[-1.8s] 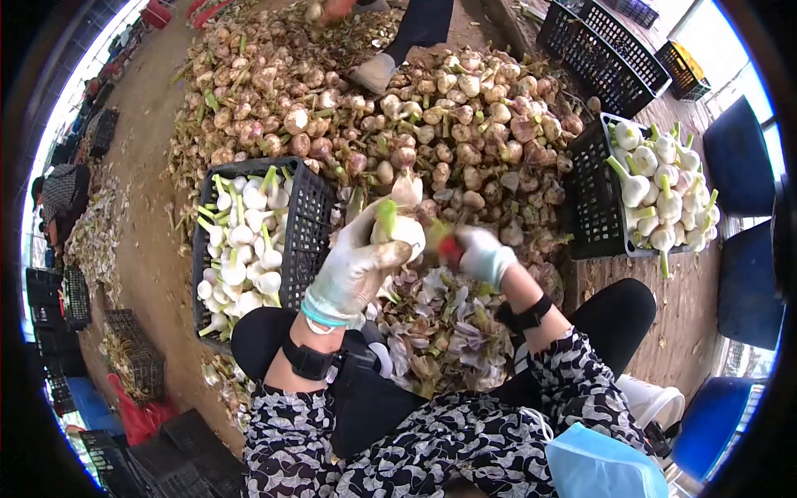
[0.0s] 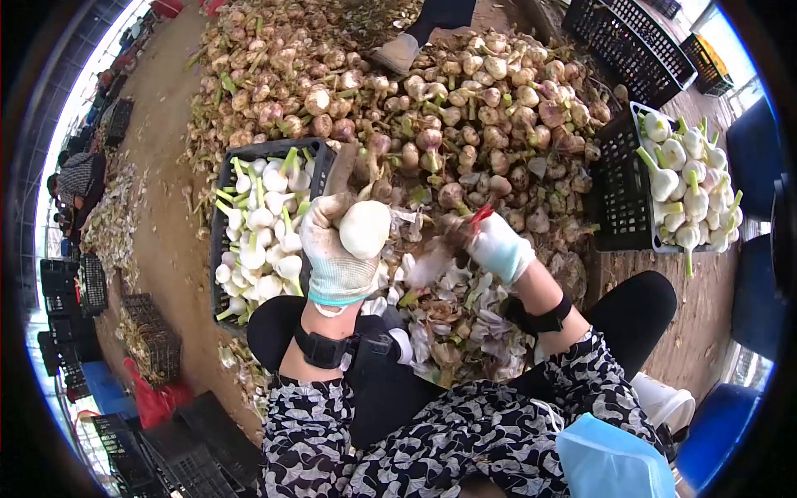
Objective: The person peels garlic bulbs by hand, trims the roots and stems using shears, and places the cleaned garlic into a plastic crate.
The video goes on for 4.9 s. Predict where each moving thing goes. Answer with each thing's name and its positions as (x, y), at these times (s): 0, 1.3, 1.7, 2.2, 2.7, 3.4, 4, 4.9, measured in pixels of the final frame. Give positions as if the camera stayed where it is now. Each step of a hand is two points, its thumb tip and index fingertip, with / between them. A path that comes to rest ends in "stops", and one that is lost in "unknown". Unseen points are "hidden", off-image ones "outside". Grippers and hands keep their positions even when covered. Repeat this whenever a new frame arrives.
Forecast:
small red-handled cutting tool: (478, 218) (451, 151) (484, 191) (515, 192) (496, 193) (513, 201) (521, 193) (534, 182)
large purple-tinged garlic bulb: hidden hidden (402, 193) (432, 195) (430, 204) (427, 198) (433, 237) (444, 231)
left hand: (337, 198)/(347, 157) (332, 200)/(323, 182) (375, 190)/(402, 180) (442, 232)/(417, 165) (448, 233)/(418, 167) (425, 203)/(423, 174) (453, 259)/(445, 194) (430, 237)/(434, 189)
right hand: (470, 226)/(458, 223) (442, 161)/(446, 163) (447, 194)/(449, 168) (456, 191)/(455, 171) (467, 210)/(458, 191) (476, 207)/(468, 190) (491, 213)/(482, 204) (482, 204)/(467, 183)

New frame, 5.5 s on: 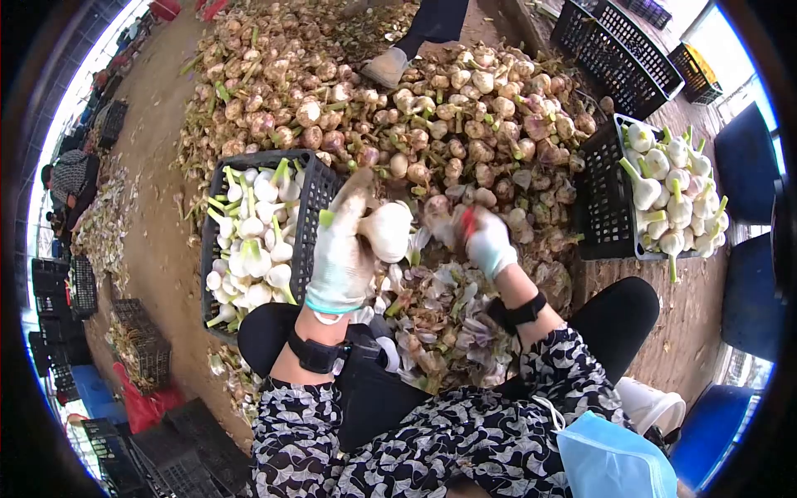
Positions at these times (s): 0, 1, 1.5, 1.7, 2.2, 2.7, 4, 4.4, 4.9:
small red-handled cutting tool: (467, 223) (474, 267) (708, 134) (740, 161) (716, 140) hidden (484, 207) (493, 184) (491, 189)
large purple-tinged garlic bulb: (389, 232) (399, 244) (702, 136) (729, 166) hidden hidden hidden hidden hidden
garlic bulb with green stem: hidden hidden hidden hidden hidden hidden (408, 211) (416, 216) (433, 227)
left hand: (357, 196)/(368, 171) (379, 207)/(391, 193) (408, 194)/(409, 177) (428, 195)/(419, 179) (430, 201)/(423, 181) (399, 203)/(395, 183) (439, 247)/(393, 183) (442, 242)/(405, 182) (448, 252)/(430, 191)
right hand: (458, 215)/(454, 201) (432, 289)/(427, 263) (697, 131)/(701, 125) (728, 161)/(734, 156) (700, 136)/(713, 135) (452, 149)/(451, 143) (430, 201)/(432, 181) (462, 217)/(449, 195) (478, 220)/(451, 197)

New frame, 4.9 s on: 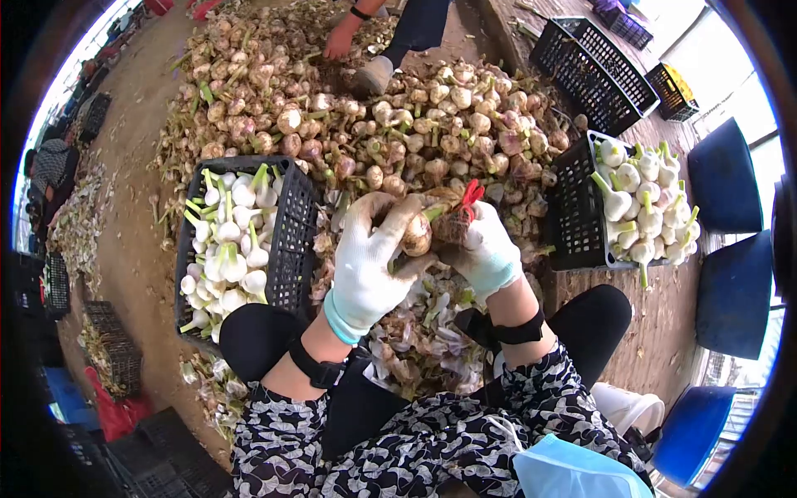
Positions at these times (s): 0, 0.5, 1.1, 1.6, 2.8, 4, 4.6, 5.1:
small red-handled cutting tool: (470, 198) (470, 230) (467, 234) (492, 235) (493, 240) (459, 238) (505, 240) (478, 227)
garlic bulb with green stem: (413, 233) (409, 227) (407, 219) (413, 235) (409, 232) (415, 244) (424, 249) (415, 248)
left hand: (427, 258)/(413, 197) (410, 216)/(404, 196) (423, 234)/(407, 188) (432, 262)/(416, 206) (422, 255)/(407, 201) (401, 228)/(420, 217) (423, 256)/(423, 219) (428, 269)/(418, 219)
right hand: (457, 226)/(430, 205) (437, 234)/(425, 220) (448, 236)/(436, 216) (437, 230)/(436, 213) (441, 240)/(444, 206) (446, 233)/(442, 216) (467, 254)/(460, 235) (476, 239)/(464, 226)

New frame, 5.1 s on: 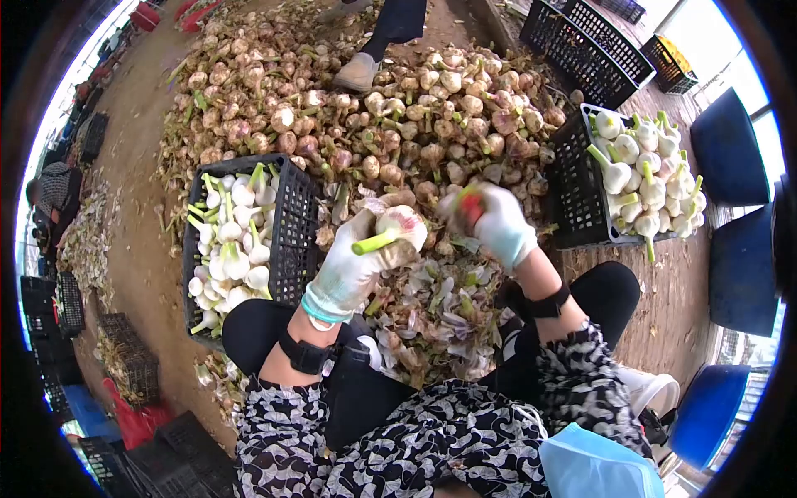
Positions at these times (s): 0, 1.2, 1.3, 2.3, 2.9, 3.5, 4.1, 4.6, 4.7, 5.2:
small red-handled cutting tool: (471, 207) (460, 217) (467, 200) (449, 216) (475, 192) (470, 192) (393, 186) (331, 223) (325, 227) (307, 239)
garlic bulb with green stem: (401, 229) (394, 236) (396, 234) (369, 235) (384, 247) (388, 207) (375, 230) (320, 222) (310, 220) (264, 213)
left hand: (413, 249)/(404, 201) (406, 250)/(401, 202) (401, 249)/(398, 200) (316, 206)/(328, 175) (336, 230)/(333, 168) (316, 212)/(332, 173) (264, 238)/(271, 174) (288, 222)/(223, 193) (289, 232)/(218, 198) (332, 247)/(289, 203)
right hand: (469, 219)/(457, 207) (425, 217)/(426, 212) (433, 218)/(433, 212) (396, 212)/(391, 200) (428, 207)/(417, 197) (436, 192)/(413, 197) (328, 226)/(320, 198) (331, 253)/(320, 217) (317, 263)/(320, 231) (367, 267)/(368, 250)

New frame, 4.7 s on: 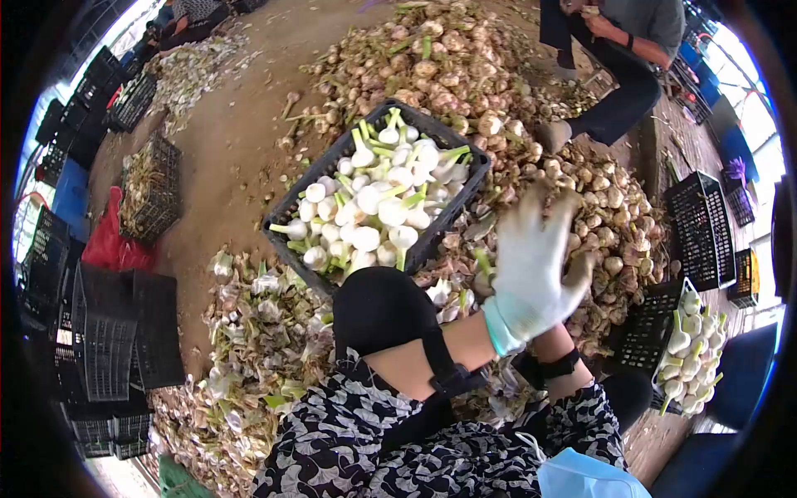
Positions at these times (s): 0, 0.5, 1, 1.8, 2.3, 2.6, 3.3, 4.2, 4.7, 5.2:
small red-handled cutting tool: (513, 246) (452, 236) (508, 194) (538, 210) (584, 211) (605, 240) (623, 264) (619, 271) (643, 279) (627, 291)
garlic bulb with green stem: (476, 224) (439, 185) stops
garlic bulb with green stem: hidden hidden hidden hidden hidden (575, 233) (584, 241) (589, 240) (602, 259) (591, 280)
left hand: (581, 250)/(565, 182) (576, 278)/(578, 227) (577, 293)/(573, 259) (583, 317)/(585, 289) (586, 319)/(590, 291) (579, 282)/(578, 259) (589, 261)/(587, 219) (598, 247)/(584, 217) (609, 274)/(604, 238) (595, 297)/(606, 253)
right hand: (516, 274)/(510, 246) (488, 294)/(494, 281) (515, 208)/(522, 203) (545, 221)/(551, 206) (591, 220)/(601, 211) (583, 237)/(579, 231) (600, 243)/(591, 231) (605, 274)/(612, 248) (627, 276)/(625, 258) (606, 281)/(596, 275)

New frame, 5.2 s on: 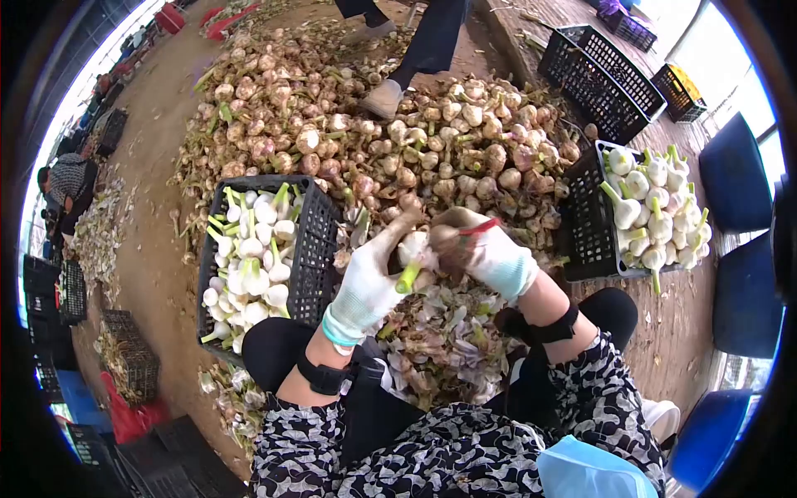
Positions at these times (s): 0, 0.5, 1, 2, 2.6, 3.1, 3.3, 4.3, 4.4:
small red-handled cutting tool: (481, 228) (490, 219) (482, 238) (448, 217) (464, 248) (438, 266) (468, 238) (504, 132) (510, 138)
garlic bulb with green stem: (416, 250) (418, 244) (398, 250) (388, 254) (373, 261) (246, 261) (219, 279) hidden hidden
brown-skinned garlic bulb: hidden hidden hidden hidden hidden hidden hidden (445, 162) (439, 193)
left hand: (427, 267)/(414, 213) (426, 266)/(418, 218) (368, 220)/(405, 211) (364, 242)/(376, 206) (355, 223)/(368, 200) (231, 227)/(229, 215) (195, 244)/(202, 240) (191, 279)/(205, 262) (261, 254)/(293, 240)
right hand: (438, 239)/(432, 235) (437, 239)/(434, 238) (429, 244)/(419, 235) (412, 233)/(402, 232) (447, 252)/(438, 242) (434, 273)/(433, 268) (467, 242)/(470, 243) (495, 154)/(488, 148) (486, 160)/(473, 154)

